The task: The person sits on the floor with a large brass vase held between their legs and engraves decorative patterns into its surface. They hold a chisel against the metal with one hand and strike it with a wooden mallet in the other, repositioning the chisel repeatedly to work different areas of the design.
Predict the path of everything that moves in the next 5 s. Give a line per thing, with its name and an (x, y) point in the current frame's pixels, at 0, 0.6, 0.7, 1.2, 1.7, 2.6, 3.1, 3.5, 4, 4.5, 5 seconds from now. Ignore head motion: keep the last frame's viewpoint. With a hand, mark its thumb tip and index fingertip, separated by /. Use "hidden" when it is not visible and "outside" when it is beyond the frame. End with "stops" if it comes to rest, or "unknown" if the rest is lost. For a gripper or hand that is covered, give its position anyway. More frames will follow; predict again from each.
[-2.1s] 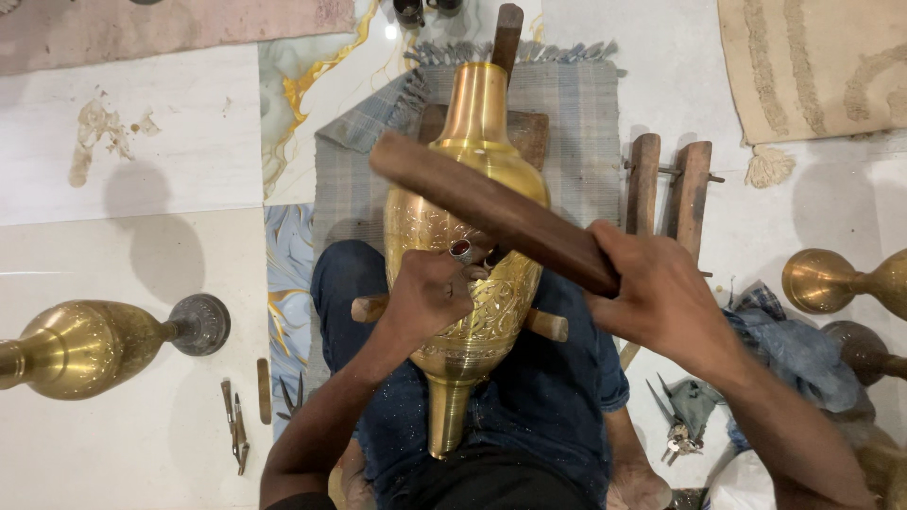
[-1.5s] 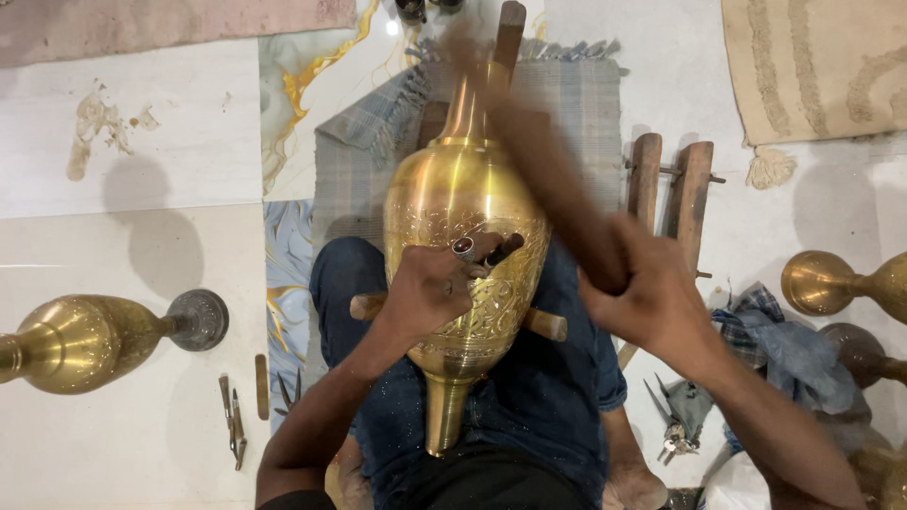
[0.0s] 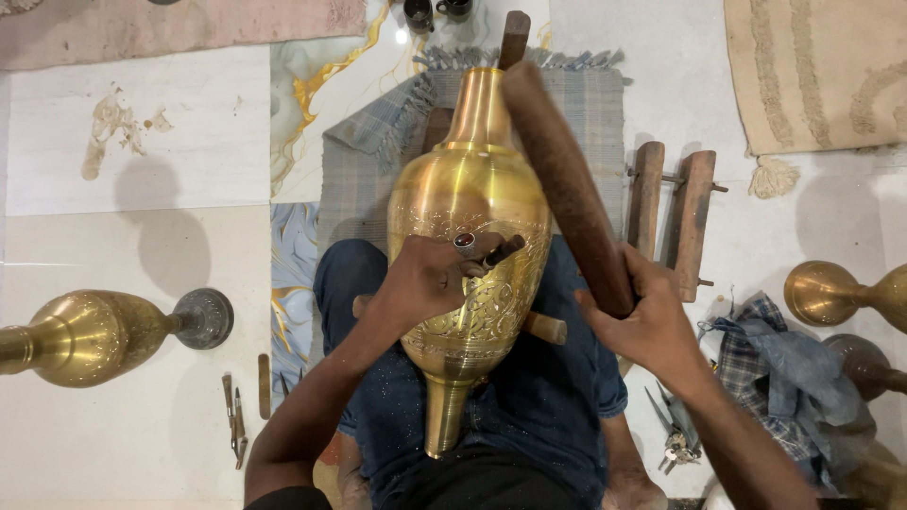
wooden mallet stick: (570, 191) (511, 230) (529, 191) (530, 189) (525, 216) (565, 222) (544, 241) (562, 243) (658, 246) (589, 262) (612, 264)
small dark engraving chisel: (500, 252) (489, 261) (498, 252) (497, 253) (497, 256) (507, 256) (504, 261) (512, 263) (517, 266) (525, 268) (533, 267)
left hand: (461, 271)/(477, 262) (461, 276)/(463, 271) (455, 274)/(486, 242) (456, 273)/(492, 237) (461, 277)/(496, 242) (460, 279)/(504, 238) (467, 276)/(503, 251) (465, 275)/(506, 252) (467, 268)/(529, 248) (486, 260)/(511, 257) (485, 260)/(536, 251)
right hand: (579, 298)/(592, 261) (593, 305)/(597, 279) (582, 288)/(602, 274) (583, 291)/(600, 273) (599, 313)/(602, 279) (584, 310)/(608, 303) (589, 330)/(600, 308) (585, 336)/(594, 318) (585, 325)/(606, 311) (580, 356)/(598, 338) (586, 355)/(604, 332)

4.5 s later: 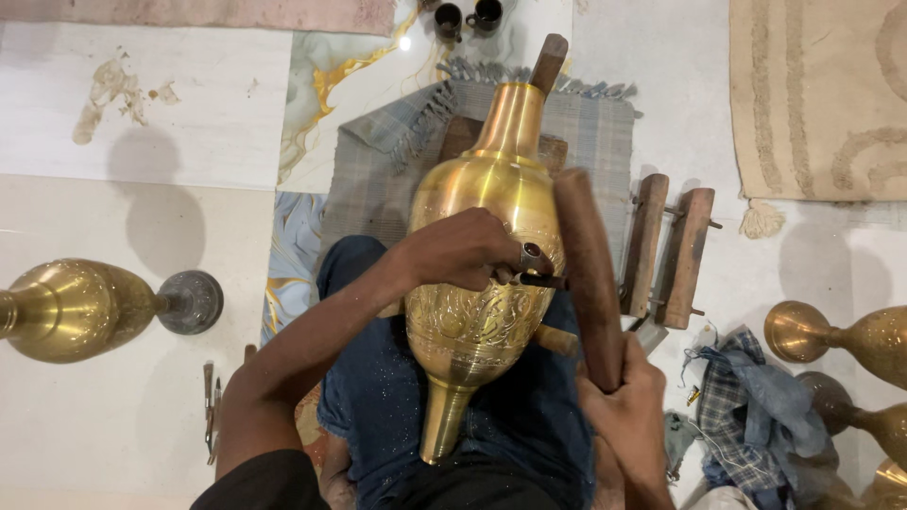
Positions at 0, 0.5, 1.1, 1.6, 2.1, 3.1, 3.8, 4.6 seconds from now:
wooden mallet stick: (591, 280) (613, 285) (638, 289) (599, 277) (628, 285) (577, 298) (621, 328) (614, 326)
left hand: (495, 270)/(523, 268) (497, 269)/(549, 265) (504, 266)/(522, 268) (504, 270)/(522, 268) (498, 268)/(543, 267) (475, 265)/(534, 269) stops
right hand: (576, 372)/(594, 356) (581, 371)/(600, 350) (580, 362)/(602, 346) (575, 366)/(594, 353) (574, 356)/(597, 341) (549, 375)/(567, 362) (557, 375)/(580, 368) (556, 378)/(580, 369)

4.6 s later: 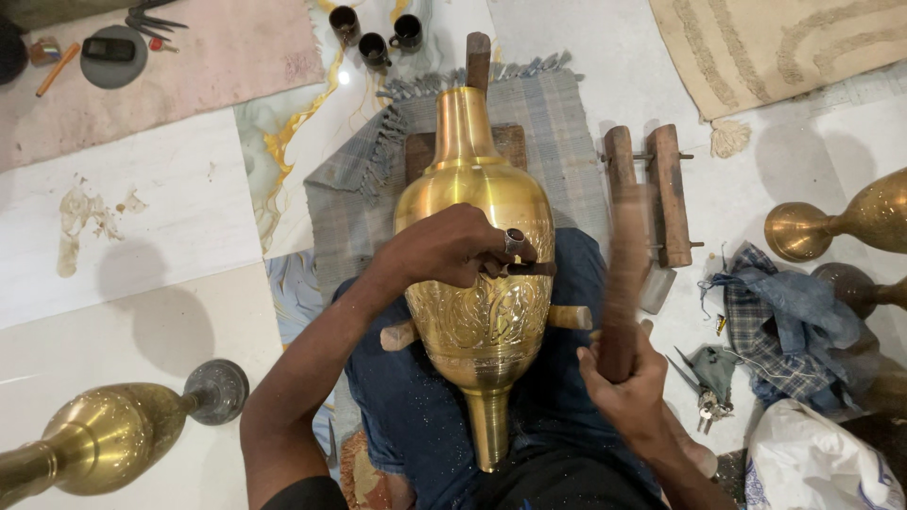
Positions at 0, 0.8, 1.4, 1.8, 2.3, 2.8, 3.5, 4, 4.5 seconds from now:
wooden mallet stick: (624, 283) (619, 285) (618, 284) (629, 275) (590, 261) (593, 281) (586, 264) (593, 249) (616, 235)
small dark engraving chisel: (526, 269) (528, 268) (529, 269) (529, 268) (529, 262) (500, 217) (521, 255) stops
left hand: (478, 267)/(525, 256) (482, 265)/(531, 253) (491, 263)/(533, 253) (491, 261)/(536, 253) (495, 262)/(514, 255) (494, 240)/(510, 204) (473, 258)/(530, 240) (470, 258)/(513, 248) (468, 255)/(500, 252)
right hand: (586, 350)/(605, 334) (583, 349)/(606, 332) (583, 346)/(606, 329) (588, 340)/(609, 324) (587, 345)/(604, 324) (569, 364)/(584, 341) (583, 346)/(598, 320) (606, 326)/(620, 303) (597, 317)/(610, 293)

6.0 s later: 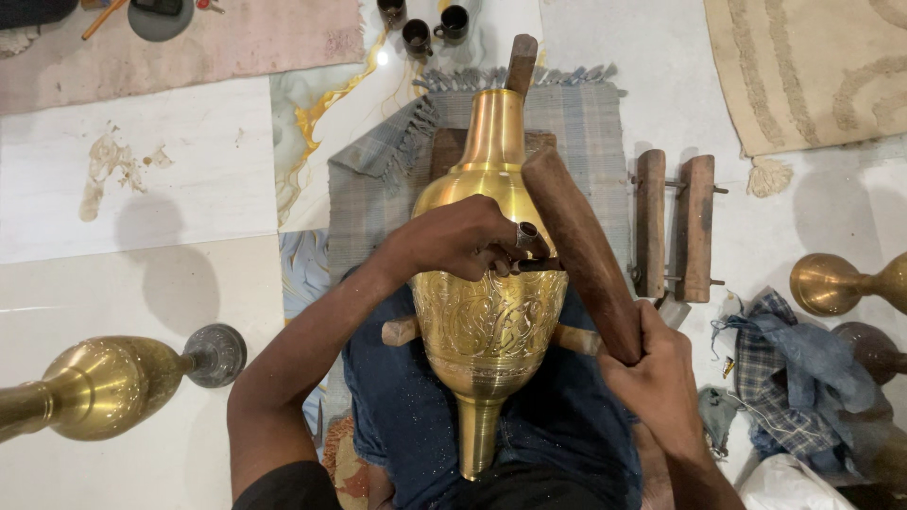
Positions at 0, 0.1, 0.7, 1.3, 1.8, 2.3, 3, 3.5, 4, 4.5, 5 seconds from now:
wooden mallet stick: (584, 255) (645, 255) (646, 243) (635, 243) (585, 258) (677, 305) (617, 337) (638, 272) (493, 242) (432, 239) (394, 234)
small dark engraving chisel: (534, 265) (540, 267) (538, 260) (540, 259) (536, 259) (381, 209) (348, 299) (452, 258) (471, 272) (465, 274) (463, 276)
left hand: (490, 263)/(516, 257) (493, 261)/(513, 259) (483, 255)/(511, 252) (489, 251)/(536, 248) (492, 253)/(542, 252) (410, 221)/(401, 199) (377, 299)/(345, 282) (478, 274)/(472, 257) (477, 277)/(480, 264) (479, 280)/(475, 264) (475, 285)/(476, 273)
right hand: (602, 351)/(617, 330) (601, 333)/(622, 313) (605, 325)/(625, 305) (607, 332)/(625, 308) (603, 352)/(613, 331) (602, 366)/(626, 355) (581, 368)/(586, 355) (616, 352)/(638, 330) (616, 306)/(595, 251) (573, 269)/(541, 220) (546, 264)/(512, 216)

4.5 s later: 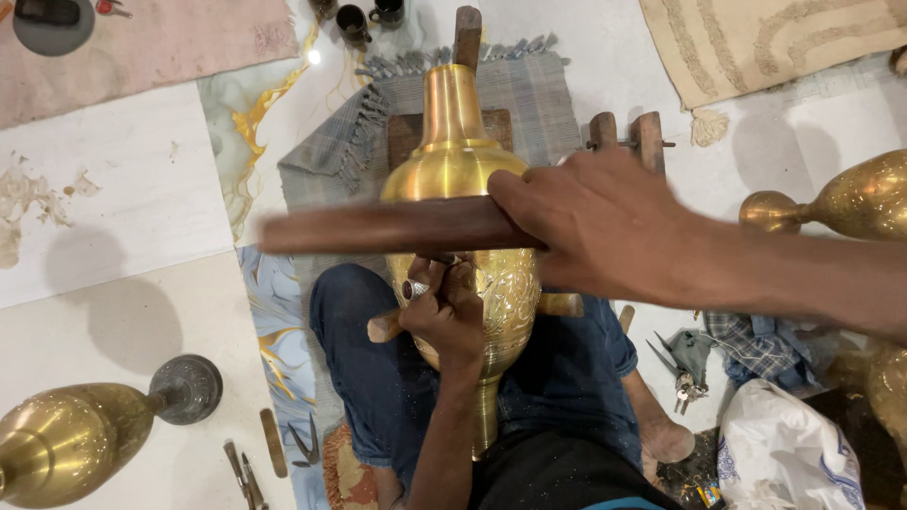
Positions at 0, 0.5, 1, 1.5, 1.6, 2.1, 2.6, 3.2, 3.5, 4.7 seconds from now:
wooden mallet stick: (408, 227) (368, 227) (346, 227) (357, 221) (411, 238) (410, 241) (550, 134) (590, 296) (578, 288) (438, 240)
small dark engraving chisel: (444, 259) (442, 262) (445, 266) (447, 261) (442, 262) (418, 264) (394, 267) (459, 267) (463, 278) (469, 276)
left hand: (459, 263)/(452, 247) (455, 269)/(454, 257) (450, 273)/(450, 257) (457, 266)/(459, 263) (456, 266)/(457, 264) (455, 272)/(459, 259) (423, 273)/(400, 248) (460, 283)/(469, 262) (457, 286)/(458, 259) (457, 287)/(465, 263)
right hand: (552, 236)/(514, 191) (526, 234)/(486, 191) (523, 249)/(496, 210) (523, 241)/(494, 204) (559, 241)/(542, 223) (555, 244)/(524, 214) (554, 263)/(569, 230) (576, 387)/(583, 366) (568, 377)/(580, 352) (584, 273)/(572, 243)

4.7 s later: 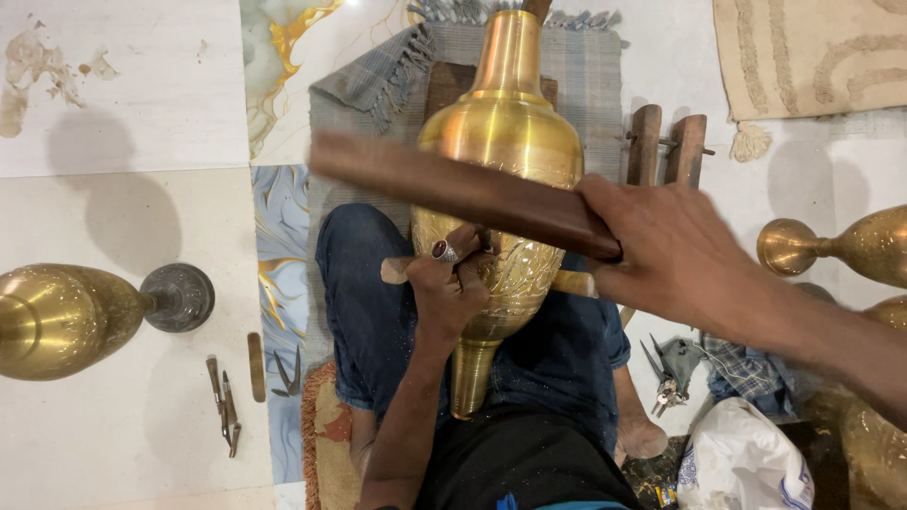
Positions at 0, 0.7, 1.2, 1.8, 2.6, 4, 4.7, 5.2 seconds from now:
wooden mallet stick: (465, 195) (467, 186) (479, 215) (479, 208) (479, 212) (484, 207) (531, 148) (537, 186)
small dark engraving chisel: (485, 241) (481, 234) (485, 247) (487, 240) (484, 244) (483, 239) (453, 210) (492, 225)
left hand: (470, 250)/(484, 226) (468, 243)/(481, 212) (469, 242)/(486, 218) (467, 247)/(481, 212) (465, 244)/(484, 219) (465, 239)/(479, 213) (477, 231)/(480, 211) (465, 233)/(493, 204)
right hand: (606, 257)/(602, 223) (612, 253)/(609, 218) (619, 249)/(604, 221) (607, 240)/(595, 204) (618, 257)/(609, 221) (614, 249)/(607, 215) (582, 254)/(595, 227) (597, 274)/(605, 236)

